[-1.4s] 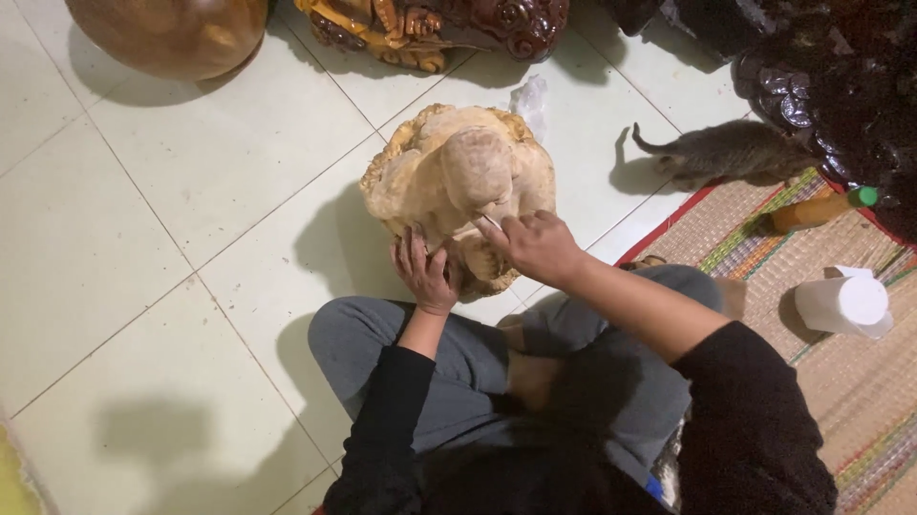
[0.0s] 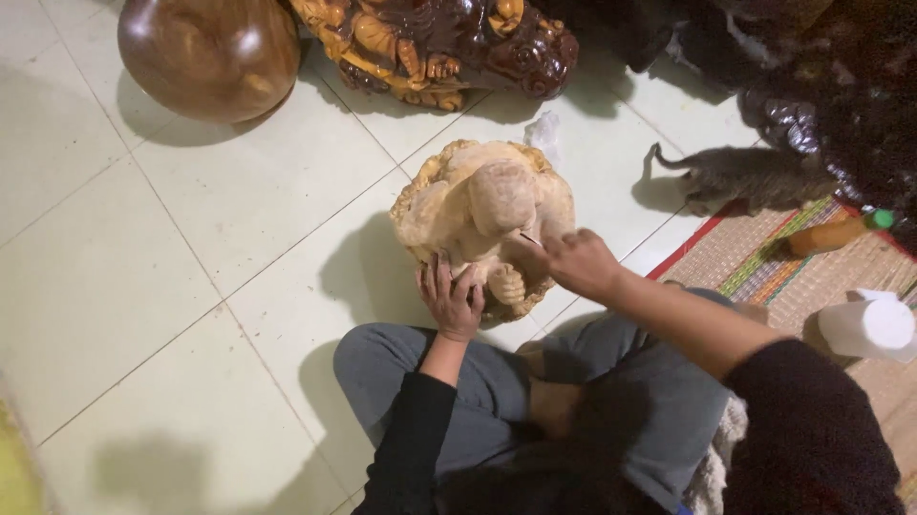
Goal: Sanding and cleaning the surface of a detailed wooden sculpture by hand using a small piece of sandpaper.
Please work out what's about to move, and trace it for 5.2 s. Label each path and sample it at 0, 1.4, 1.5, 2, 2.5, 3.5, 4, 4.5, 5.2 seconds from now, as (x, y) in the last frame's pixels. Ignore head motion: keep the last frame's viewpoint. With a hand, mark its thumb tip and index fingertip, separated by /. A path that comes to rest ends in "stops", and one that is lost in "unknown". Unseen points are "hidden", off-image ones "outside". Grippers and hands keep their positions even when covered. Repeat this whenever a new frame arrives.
small folded piece of gray sandpaper: (533, 242) (465, 277) (470, 272) (478, 278) (472, 260) (475, 258) (482, 256) (480, 254) (475, 259)
left hand: (479, 287)/(477, 264) (458, 276)/(452, 277) (463, 272)/(455, 274) (459, 262)/(457, 265) (461, 255)/(455, 249) (463, 252)/(461, 254) (465, 250)/(462, 247) (467, 244)/(464, 243) (495, 285)/(476, 254)
right hand: (548, 251)/(542, 250) (493, 281)/(484, 259) (493, 277)/(486, 257) (502, 279)/(495, 266) (493, 272)/(487, 269) (490, 266)/(477, 260) (491, 268)/(477, 263) stops

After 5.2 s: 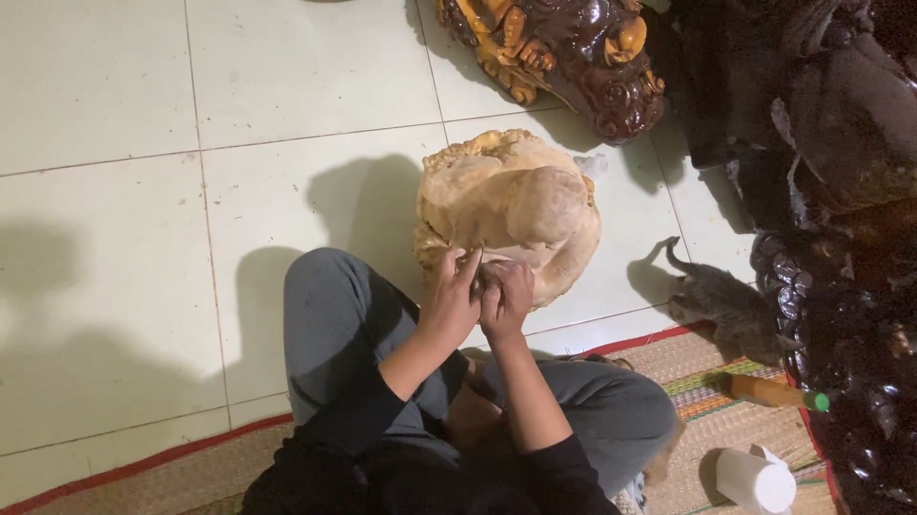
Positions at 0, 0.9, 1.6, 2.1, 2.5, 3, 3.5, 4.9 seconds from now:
small folded piece of gray sandpaper: (474, 255) (467, 252) (454, 177) (459, 172) (439, 172) (454, 185) (461, 192) (459, 225)
left hand: (479, 288)/(479, 250) (470, 263)/(484, 241) (453, 217)/(472, 172) (443, 209)/(470, 165) (423, 208)/(455, 165) (437, 227)/(462, 183) (449, 226)/(474, 185) (437, 259)/(455, 222)

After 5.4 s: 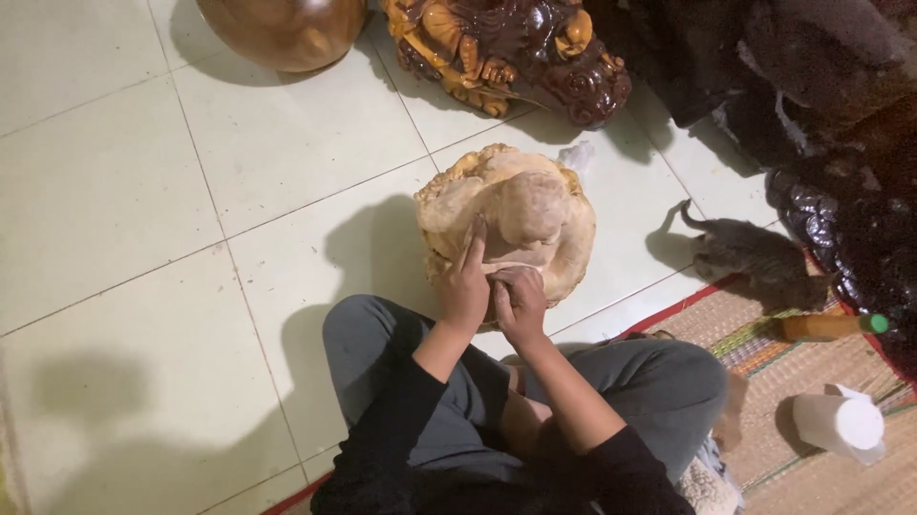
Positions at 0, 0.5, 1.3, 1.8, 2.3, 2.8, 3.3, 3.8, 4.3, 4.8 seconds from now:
small folded piece of gray sandpaper: (479, 226) (494, 229) (537, 283) (550, 237) (547, 251) (551, 238) (558, 233) (557, 224) (559, 229) (557, 219)
left hand: (474, 259)/(486, 224) (497, 261)/(505, 232) (529, 321)/(542, 272) (527, 168)/(543, 176) (515, 157)/(540, 182) (512, 156)/(537, 181) (511, 155)/(535, 179) stops
right hand: (496, 283)/(490, 275) (491, 284)/(493, 279) (541, 287)/(524, 277) (543, 225)/(548, 212) (535, 266)/(551, 236) (539, 244)/(549, 216) (552, 238)/(549, 221) (548, 227)/(548, 220) (549, 222)/(552, 221) (552, 220)/(555, 219)

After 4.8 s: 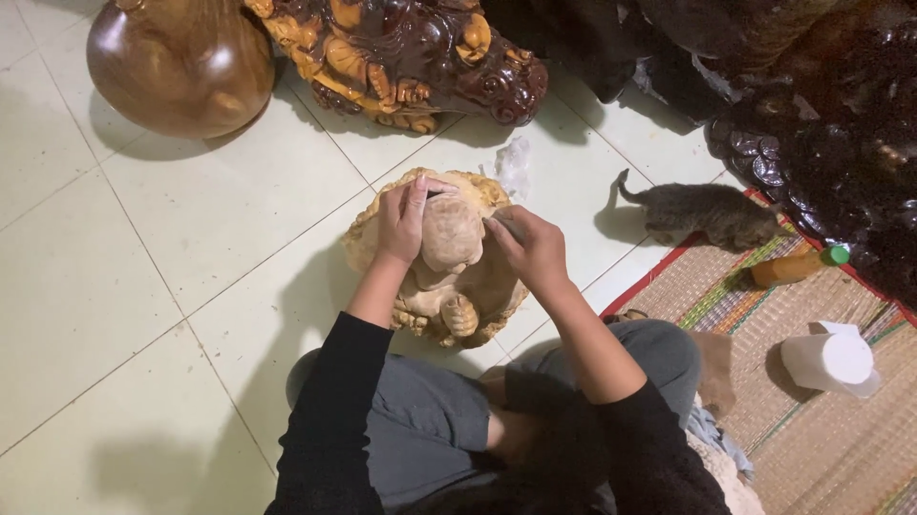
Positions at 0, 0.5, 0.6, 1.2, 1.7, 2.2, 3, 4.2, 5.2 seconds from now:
small folded piece of gray sandpaper: (494, 222) (499, 218) (505, 225) (506, 231) (499, 221) (513, 242) (516, 231) (528, 228) (526, 279)
right hand: (489, 224)/(494, 222) (489, 221)/(486, 223) (496, 225)/(493, 229) (491, 230)/(496, 229) (487, 220)/(491, 220) (500, 241)/(505, 239) (508, 243)/(502, 225) (514, 236)/(514, 216) (513, 287)/(521, 262)

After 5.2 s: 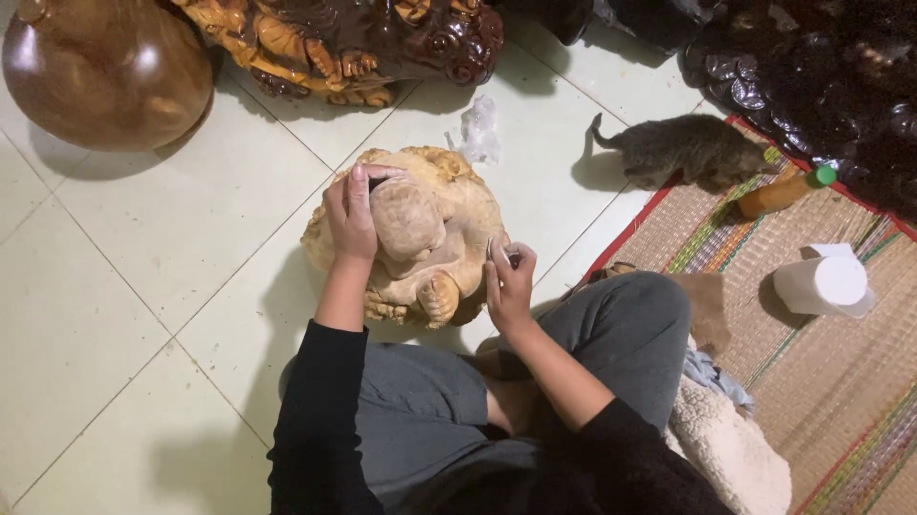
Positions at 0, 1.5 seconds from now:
small folded piece of gray sandpaper: (497, 253) (462, 293)
right hand: (486, 264)/(490, 237) (466, 308)/(455, 286)

